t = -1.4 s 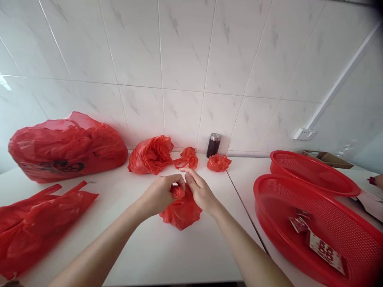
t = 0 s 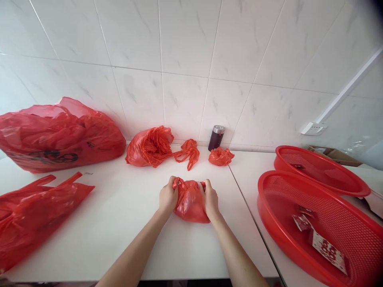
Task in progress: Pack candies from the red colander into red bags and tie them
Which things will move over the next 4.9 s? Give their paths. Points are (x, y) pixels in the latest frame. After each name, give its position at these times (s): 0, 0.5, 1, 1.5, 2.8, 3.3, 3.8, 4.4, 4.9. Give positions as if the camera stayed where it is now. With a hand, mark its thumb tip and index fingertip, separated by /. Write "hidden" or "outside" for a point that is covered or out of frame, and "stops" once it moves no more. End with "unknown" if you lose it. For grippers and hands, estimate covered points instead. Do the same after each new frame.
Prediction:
filled red plastic bag: (191, 201) (192, 194) (193, 193) (190, 195) hidden (68, 215) stops
empty red plastic bag: (221, 157) (221, 157) (221, 157) (221, 157) (221, 157) (217, 156) (192, 194) (183, 195) (188, 190)
right hand: (202, 183)/(202, 187) (206, 179)/(207, 182) (206, 180)/(207, 182) (211, 177)/(210, 179) (213, 174)/(212, 170) (219, 160)/(217, 157) (222, 172)/(221, 170) (210, 190)/(210, 189) (227, 179)/(223, 177)

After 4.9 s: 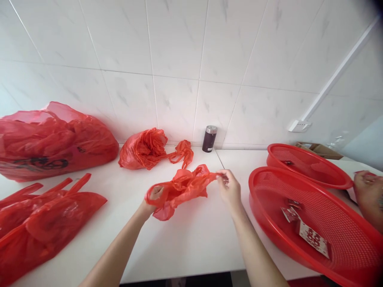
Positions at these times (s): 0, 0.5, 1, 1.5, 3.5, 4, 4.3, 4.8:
empty red plastic bag: (183, 190) (178, 198) (173, 208) (175, 225) hidden hidden hidden hidden
red plastic bag with loop handles: hidden hidden (191, 173) (209, 159) (209, 159) (209, 160) (203, 165) (176, 218)
right hand: (218, 177)/(215, 175) (226, 182)/(220, 178) (194, 177)/(191, 170) (206, 207)/(205, 200) (183, 235)/(182, 236) (206, 170)/(207, 165) (205, 171)/(205, 166) (195, 226)/(194, 220)

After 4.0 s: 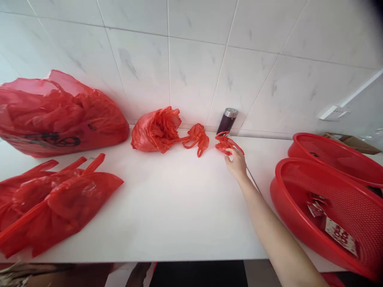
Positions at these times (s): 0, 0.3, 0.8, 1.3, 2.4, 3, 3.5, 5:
red plastic bag with loop handles: (226, 146) (218, 151) (197, 205) (167, 205) (206, 211) (194, 205) (204, 190) hidden
right hand: (226, 158)/(225, 151) (223, 158)/(222, 152) (224, 218)/(222, 212) (245, 198)/(251, 211) (213, 217)/(201, 213) (231, 211)/(227, 204) (226, 205)/(228, 198) (281, 197)/(278, 172)

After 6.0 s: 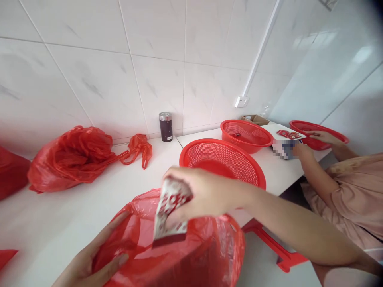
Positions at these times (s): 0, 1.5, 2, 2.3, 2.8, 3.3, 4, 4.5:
red plastic bag with loop handles: (177, 247) (156, 241) (142, 250) (126, 250) (86, 232) (77, 254) (103, 232) (115, 235)
white and red patterned candy packet bunch: (172, 210) (142, 239) (114, 267) outside hidden hidden hidden hidden
small red wrapped candies: hidden (165, 165) (111, 262) (81, 284) hidden hidden hidden hidden
left hand: (126, 246)/(125, 212) (108, 248)/(124, 225) (79, 267)/(94, 236) (26, 280)/outside outside (94, 163)/(92, 192) (92, 201)/(107, 194) (74, 237)/(92, 235)
right hand: (171, 229)/(165, 195) (174, 177)/(162, 169) (179, 197)/(167, 182) (188, 185)/(182, 169) (145, 124)/(146, 117) (90, 172)/(94, 164) (109, 184)/(103, 178) (148, 188)/(158, 194)

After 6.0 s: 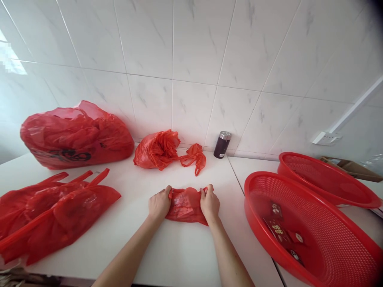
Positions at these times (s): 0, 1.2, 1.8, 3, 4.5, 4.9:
red plastic bag with loop handles: (186, 206) (134, 218) (97, 221) (99, 218) stops
crumpled red plastic bag: (194, 156) (194, 156) (194, 156) (202, 185) (180, 224) (179, 215)
left hand: (168, 193)/(172, 193) (136, 198)/(135, 200) (95, 200)/(91, 194) (189, 191)/(195, 181) unknown
right hand: (203, 190)/(204, 191) (204, 187)/(206, 185) (198, 191)/(199, 191) (209, 216)/(203, 210) (220, 226)/(203, 214) (213, 231)/(194, 205)

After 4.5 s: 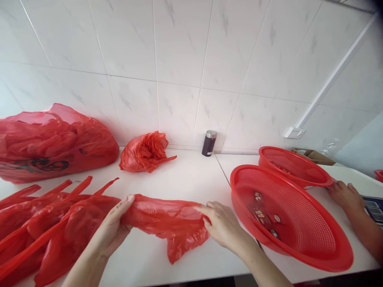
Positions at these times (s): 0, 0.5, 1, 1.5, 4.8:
crumpled red plastic bag: (172, 223) (171, 215) (190, 206) (176, 226) hidden
right hand: (210, 218)/(193, 209) (204, 224)/(185, 202) (235, 197)/(221, 182) (218, 259)/(195, 232) (244, 211)/(237, 203)

